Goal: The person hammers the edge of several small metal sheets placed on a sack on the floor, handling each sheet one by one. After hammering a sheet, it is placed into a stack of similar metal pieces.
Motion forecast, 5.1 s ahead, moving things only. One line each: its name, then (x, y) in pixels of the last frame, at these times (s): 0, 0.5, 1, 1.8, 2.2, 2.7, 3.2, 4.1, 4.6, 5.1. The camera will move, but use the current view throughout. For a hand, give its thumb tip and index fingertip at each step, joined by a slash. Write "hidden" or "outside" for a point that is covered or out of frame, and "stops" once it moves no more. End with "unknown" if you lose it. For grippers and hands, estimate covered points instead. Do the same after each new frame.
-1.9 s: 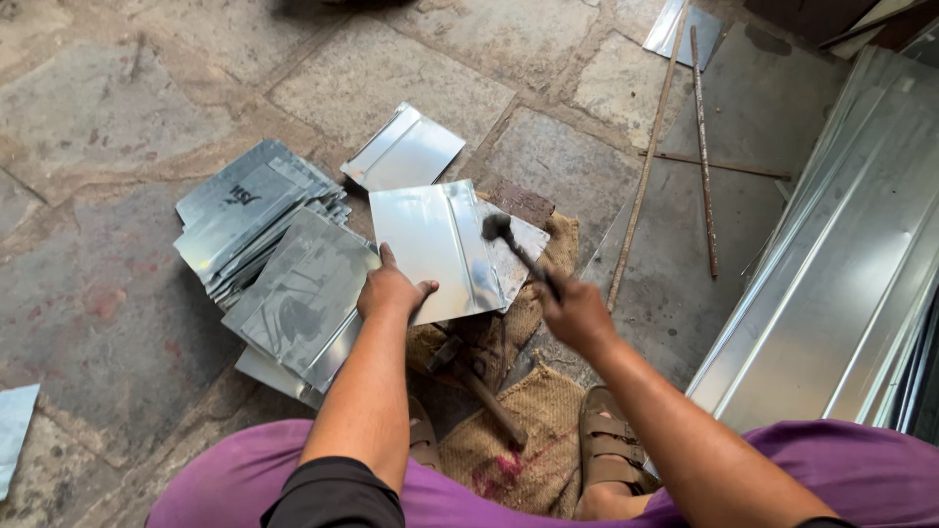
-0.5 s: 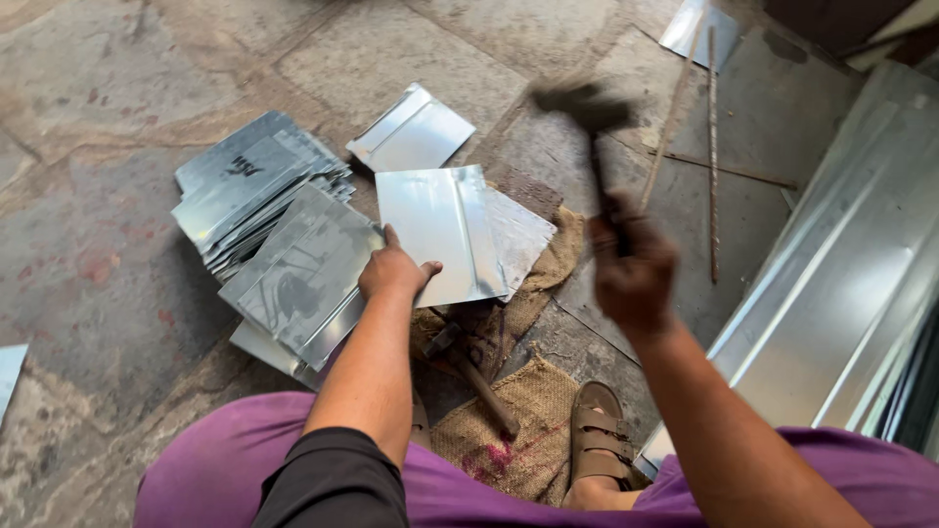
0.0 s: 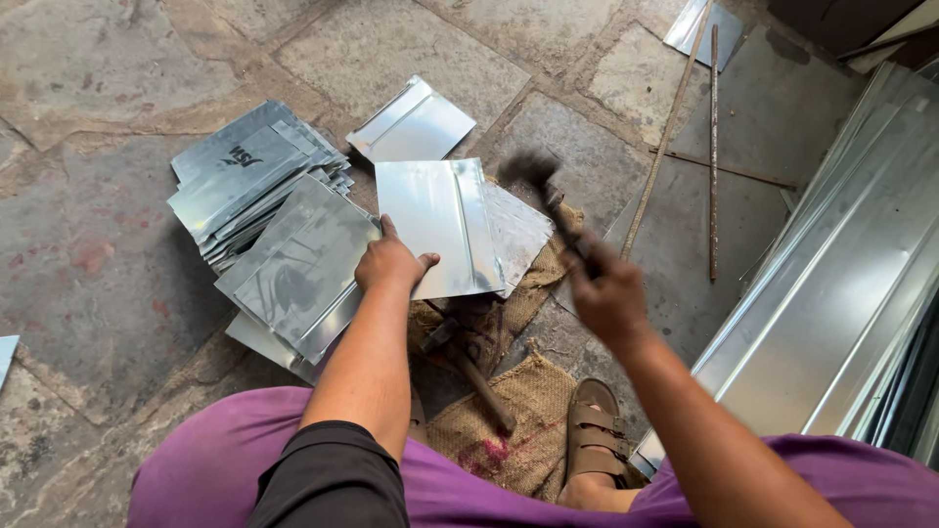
ball-peen hammer: (556, 214) (534, 253) (530, 279) (552, 234) (534, 281) (573, 269) (540, 290) (816, 147) (788, 178) (585, 257)
small seamed metal sheet: (437, 227) (441, 229) (435, 226) (438, 222) (438, 222) (442, 220) (444, 221) (508, 195) (464, 240) (456, 227)
left hand: (439, 259)/(378, 213) (444, 259)/(383, 215) (440, 255)/(380, 213) (440, 253)/(380, 210) (447, 266)/(387, 210) (448, 262)/(388, 207) (449, 262)/(386, 208) (463, 206)/(466, 209) (442, 253)/(407, 253) (439, 253)/(382, 241)
right hand: (569, 256)/(569, 240) (548, 288)/(550, 269) (546, 300)/(544, 281) (565, 272)/(561, 255) (552, 299)/(552, 282) (573, 293)/(564, 281) (558, 313)/(555, 308) (768, 178)/(738, 197) (721, 205)/(721, 211) (587, 272)/(582, 266)

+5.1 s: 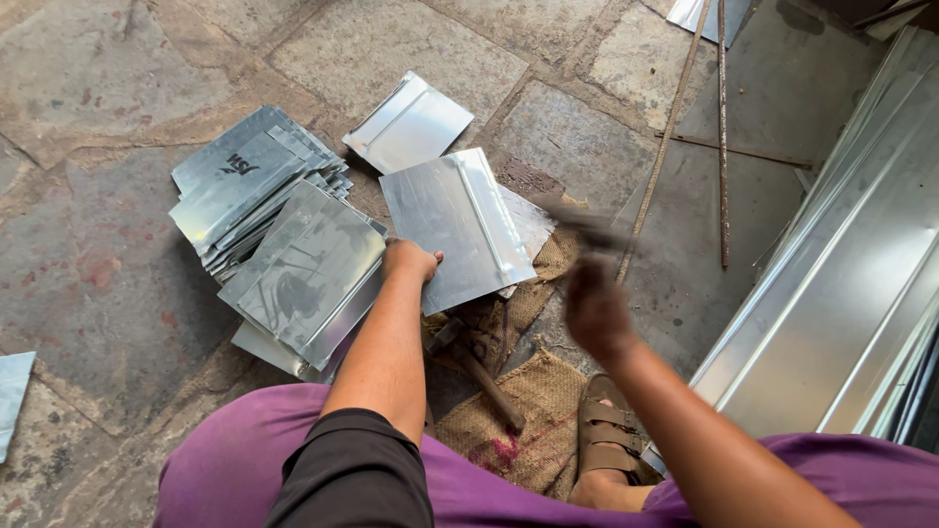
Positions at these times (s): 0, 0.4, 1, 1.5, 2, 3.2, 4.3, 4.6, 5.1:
ball-peen hammer: (587, 257) (675, 209) (649, 233) (632, 197) (556, 224) (557, 222) (545, 247) (715, 230) (670, 147)
small seamed metal sheet: (456, 229) (458, 229) (459, 230) (460, 228) (464, 235) (466, 248) (467, 254) stops
left hand: (441, 255)/(382, 245) (442, 255)/(387, 244) (440, 254)/(392, 245) (441, 254)/(395, 242) (442, 257)/(397, 240) (444, 268)/(406, 251) (444, 272)/(405, 252) (445, 275)/(404, 255) (443, 279)/(401, 259)
right hand: (589, 271)/(583, 265) (607, 246)/(617, 248) (594, 257)/(600, 253) (593, 247)/(598, 246) (564, 263)/(564, 253) (562, 257)/(561, 250) (553, 280)/(559, 268) (620, 228)/(625, 232) (613, 206)/(618, 210)

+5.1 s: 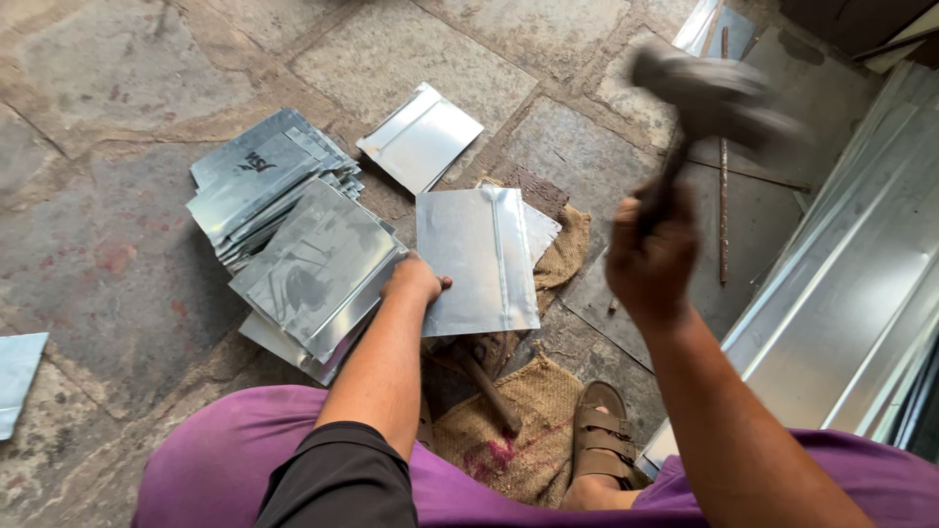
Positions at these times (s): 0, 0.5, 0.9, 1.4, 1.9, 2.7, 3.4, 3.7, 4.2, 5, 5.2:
ball-peen hammer: (679, 154) (564, 207) (527, 267) (619, 258) (659, 203) (544, 247) (530, 248) (616, 169) (550, 176) (558, 214) (525, 247)
small seamed metal sheet: (475, 261) (474, 266) (473, 268) (474, 276) stops
left hand: (451, 281)/(411, 260) (450, 285)/(411, 264) (451, 289)/(410, 268) (451, 297)/(411, 276) stops
right hand: (622, 211)/(627, 216) (567, 246)/(568, 245) (549, 287)/(549, 280) (573, 252)/(577, 252) (596, 226)/(602, 228) (547, 272)/(550, 268) (546, 276)/(549, 271) (579, 210)/(588, 203) (549, 224)/(552, 217) (547, 252)/(552, 240) (543, 284)/(545, 276)

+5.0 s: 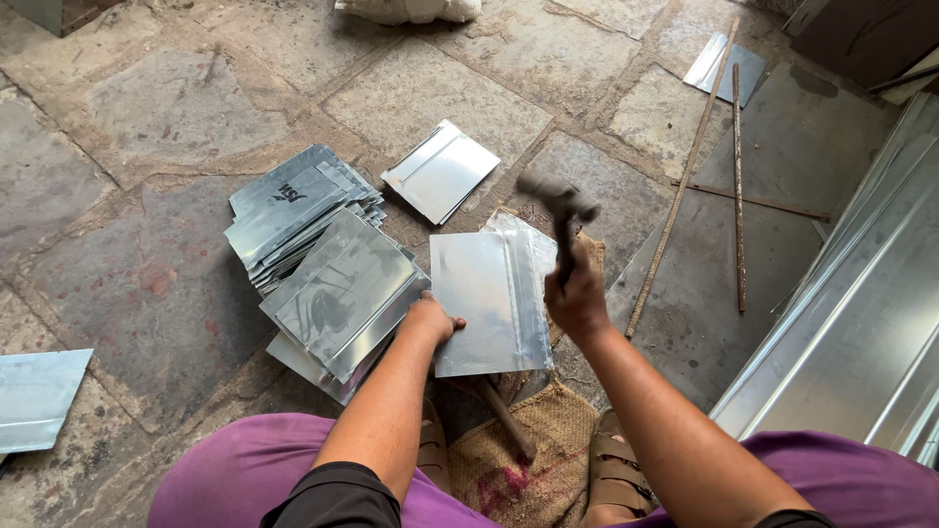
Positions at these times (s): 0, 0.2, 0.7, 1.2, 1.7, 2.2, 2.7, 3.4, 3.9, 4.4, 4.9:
ball-peen hammer: (563, 235) (533, 267) (666, 198) (760, 216) (685, 274) (616, 250) (618, 214) (639, 263) (641, 213) (589, 212) (560, 246)
small seamed metal sheet: (489, 302) (488, 300) (498, 239) (486, 255) (479, 248) (478, 246) (482, 246) (485, 254) (485, 256) (488, 260) (488, 264)
left hand: (465, 323)/(424, 297) (465, 319)/(426, 296) (478, 229)/(473, 227) (428, 256)/(412, 232) (469, 284)/(415, 258) (466, 282)/(411, 252) (468, 285)/(416, 251) (468, 292)/(418, 258) (468, 294)/(421, 260) (468, 297)/(422, 260) (467, 302)/(420, 261)
right hand: (553, 271)/(558, 260) (551, 304)/(553, 295) (631, 212)/(631, 239) (734, 235)/(705, 224) (637, 277)/(623, 267) (593, 271)/(588, 274) (592, 254)/(590, 261) (596, 271)/(588, 268) (598, 253)/(593, 255) (581, 248)/(579, 253) (566, 270)/(566, 278)

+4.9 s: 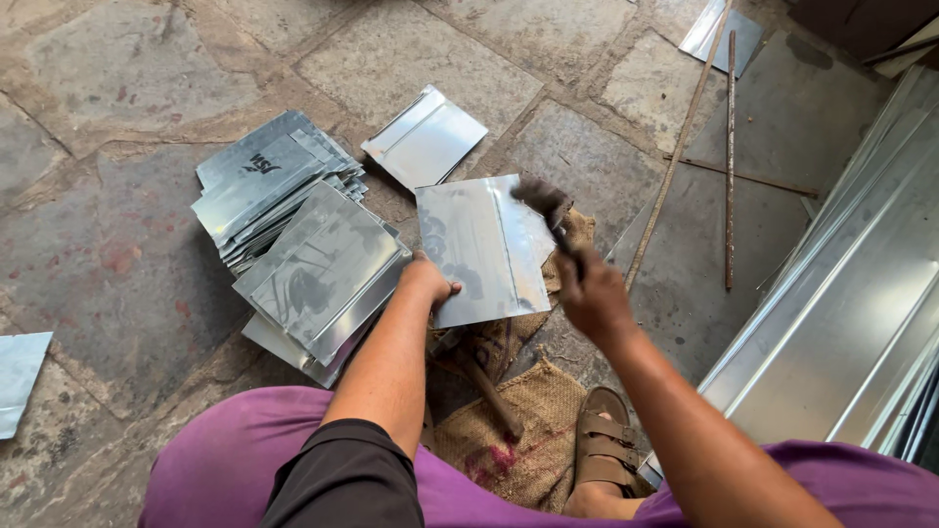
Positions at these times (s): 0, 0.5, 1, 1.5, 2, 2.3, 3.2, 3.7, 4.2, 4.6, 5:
ball-peen hammer: (560, 235) (545, 265) (528, 270) (601, 250) (642, 189) (530, 252) (618, 187) (593, 168) (570, 183) (530, 241) (546, 217)
small seamed metal sheet: (481, 251) (478, 259) (475, 260) (478, 267) (481, 268) (481, 272) (484, 281) stops
left hand: (459, 290)/(411, 246) (456, 296)/(407, 251) (455, 299)/(407, 257) (456, 304)/(409, 261) (458, 308)/(410, 262) (453, 315)/(410, 262) (459, 318)/(413, 272) stops
right hand: (566, 259)/(565, 268) (552, 281)/(553, 287) (544, 283)/(551, 291) (567, 254)/(570, 254) (598, 222)/(593, 231) (543, 272)/(549, 279) (598, 222)/(586, 227) (585, 212)/(576, 226) (574, 213)/(566, 228) (547, 256)/(542, 272) (549, 244)/(542, 251)

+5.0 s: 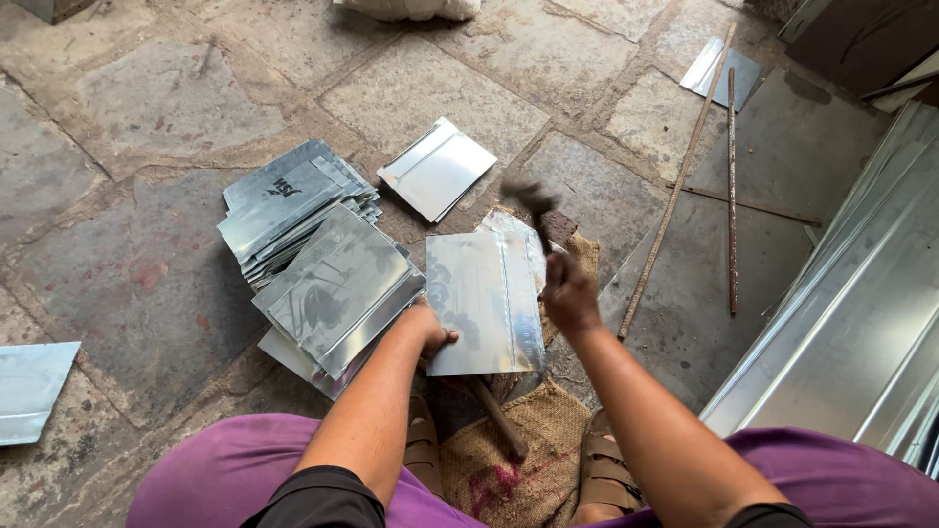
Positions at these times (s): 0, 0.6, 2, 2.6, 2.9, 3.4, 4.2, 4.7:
ball-peen hammer: (544, 235) (548, 272) (538, 284) (539, 279) (539, 279) (539, 279) hidden hidden
small seamed metal sheet: (484, 304) (461, 290) (341, 291) (337, 286) (339, 286) (329, 275) (497, 228) (492, 255)
left hand: (457, 338)/(412, 292) (422, 288)/(416, 294) (379, 310)/(367, 298) (370, 255)/(341, 226) (383, 241)/(361, 213) (370, 245)/(361, 231) (429, 182)/(411, 204) (452, 253)/(434, 260)
right hand: (548, 261)/(541, 268) (548, 275)/(543, 278) (548, 302)/(566, 276) (549, 280)/(562, 259) (549, 277)/(560, 256) (558, 270)/(568, 247) (566, 233)/(557, 215) (560, 250)/(565, 245)

